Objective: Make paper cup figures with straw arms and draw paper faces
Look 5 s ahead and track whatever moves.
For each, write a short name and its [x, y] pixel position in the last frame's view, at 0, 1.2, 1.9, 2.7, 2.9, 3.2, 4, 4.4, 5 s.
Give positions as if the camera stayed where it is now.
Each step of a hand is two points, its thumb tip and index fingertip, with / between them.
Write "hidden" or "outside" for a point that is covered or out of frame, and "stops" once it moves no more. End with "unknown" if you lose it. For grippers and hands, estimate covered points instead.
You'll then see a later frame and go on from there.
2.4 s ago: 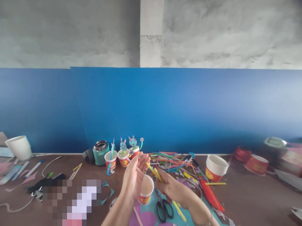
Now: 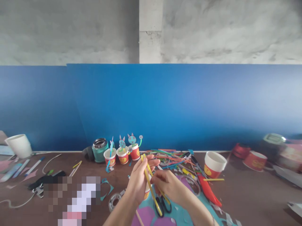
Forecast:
bunch of yellow straws: [151, 186] [154, 192] [154, 197] [155, 199] [155, 198] [155, 197] [156, 198] [157, 195] [128, 182]
left hand: [149, 157]/[151, 156] [159, 164]/[162, 168] [164, 170]/[162, 178] [167, 173]/[162, 184] [165, 172]/[162, 183] [164, 170]/[163, 179] [166, 173]/[163, 185] [166, 172]/[166, 181] [137, 159]/[138, 165]
right hand: [152, 178]/[154, 187] [162, 160]/[157, 162] [159, 163]/[154, 167] [159, 167]/[156, 170] [158, 164]/[154, 168] [161, 161]/[154, 163] [159, 167]/[156, 170] [160, 164]/[159, 170] [148, 175]/[144, 183]

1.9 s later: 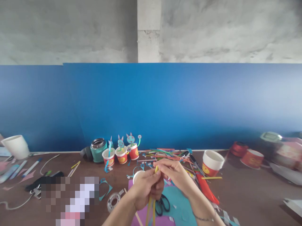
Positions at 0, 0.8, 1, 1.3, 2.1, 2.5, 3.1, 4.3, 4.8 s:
bunch of yellow straws: [152, 196] [153, 198] [153, 197] [152, 196] [153, 197] [155, 194] [126, 182] [104, 203] [127, 203]
clear tape roll: [114, 202] [114, 202] [114, 202] [114, 202] [114, 202] [114, 202] [114, 202] [114, 201] [146, 186]
left hand: [162, 169]/[161, 178] [165, 172]/[160, 184] [163, 172]/[160, 182] [162, 170]/[161, 178] [164, 173]/[161, 184] [164, 171]/[164, 180] [135, 159]/[136, 165] [113, 175]/[111, 180] [138, 172]/[136, 179]
right hand: [157, 163]/[152, 166] [157, 166]/[154, 170] [157, 164]/[152, 168] [159, 161]/[152, 163] [157, 166]/[154, 170] [158, 164]/[158, 170] [146, 175]/[143, 182] [120, 207]/[115, 203] [152, 180]/[145, 192]

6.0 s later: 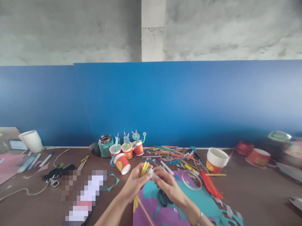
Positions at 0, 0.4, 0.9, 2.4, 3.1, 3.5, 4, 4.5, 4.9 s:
clear tape roll: [151, 173] [152, 173] [153, 192] [153, 197] [153, 197] [154, 196] [154, 176] [156, 178] [157, 180]
left hand: [153, 173]/[152, 168] [150, 173]/[151, 167] [143, 170]/[144, 170] [145, 186]/[148, 184] [147, 185]/[150, 185] [140, 175]/[143, 174] [157, 180]/[156, 179] [159, 183]/[159, 179] [159, 182]/[161, 180]
right hand: [154, 178]/[152, 183] [156, 175]/[152, 180] [151, 194]/[150, 195] [151, 186]/[151, 186] [151, 187]/[154, 189] [154, 200]/[151, 193] [158, 177]/[154, 178] [160, 178]/[156, 184] [161, 180]/[161, 188]

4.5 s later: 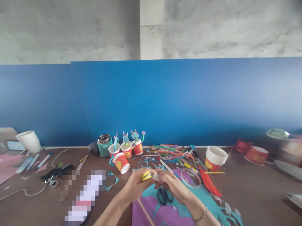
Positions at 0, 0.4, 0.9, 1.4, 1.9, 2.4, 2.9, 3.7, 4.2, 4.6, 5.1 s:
bunch of yellow straws: [141, 183] [142, 183] [141, 182] [142, 182] [139, 177] [141, 178] [139, 181] [138, 186] [142, 192] [142, 193] [145, 187]
left hand: [158, 182]/[158, 178] [158, 181]/[161, 179] [158, 179]/[161, 181] [157, 179]/[159, 179] [151, 172]/[150, 171] [150, 170]/[147, 176] [151, 169]/[148, 175] [147, 166]/[149, 169] [152, 169]/[154, 176] [155, 172]/[153, 182] [155, 174]/[153, 184]
right hand: [159, 177]/[155, 182] [160, 179]/[160, 187] [159, 180]/[158, 187] [159, 183]/[160, 188] [154, 177]/[151, 180] [152, 178]/[153, 183] [154, 178]/[153, 172] [158, 167]/[157, 171] [155, 168]/[155, 173] [153, 172]/[154, 178] [153, 172]/[156, 179]

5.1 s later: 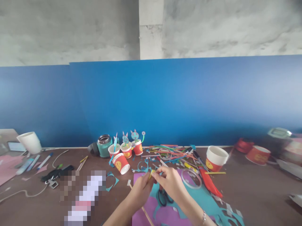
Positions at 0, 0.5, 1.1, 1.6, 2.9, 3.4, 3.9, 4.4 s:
bunch of yellow straws: [144, 188] [143, 194] [147, 183] [149, 176] [147, 176] [147, 175] [145, 174] [143, 188]
clear tape roll: [159, 180] [159, 180] [159, 181] hidden [153, 182] [152, 180] [151, 171] [155, 172]
left hand: [155, 175]/[153, 185] [156, 176]/[156, 190] [155, 171]/[153, 179] [149, 174]/[148, 180] [146, 174]/[147, 181] [145, 173]/[147, 178] [147, 167]/[146, 175] [151, 169]/[150, 176]
right hand: [153, 173]/[156, 180] [154, 173]/[154, 177] [154, 168]/[153, 173] unknown

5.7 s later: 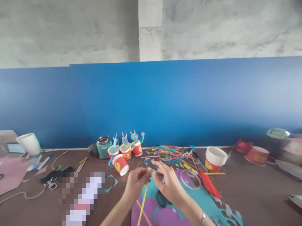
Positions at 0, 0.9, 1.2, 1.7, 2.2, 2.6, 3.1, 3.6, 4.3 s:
bunch of yellow straws: [144, 196] [140, 196] [143, 181] [141, 195] [139, 197] [135, 186] [131, 175] stops
clear tape roll: [154, 172] [155, 174] [153, 175] [154, 175] [152, 177] [146, 184] [146, 178] [148, 185] [149, 189]
black-handled scissors: [162, 198] [162, 198] [162, 198] [162, 198] [162, 198] [162, 198] [168, 182] [163, 185] [162, 184]
left hand: [152, 172]/[151, 174] [152, 176]/[152, 173] [154, 178]/[153, 173] [153, 176]/[154, 174] [151, 171]/[149, 178] [148, 172]/[148, 179] [145, 173]/[149, 174] [149, 174]/[151, 176] [151, 175]/[152, 177]
right hand: [155, 174]/[152, 164] [154, 175]/[150, 168] [152, 178]/[148, 170] [155, 178]/[149, 166] [154, 181]/[147, 167] [161, 181]/[158, 177] [177, 189]/[167, 185] [172, 192]/[163, 185] [165, 197]/[162, 187]

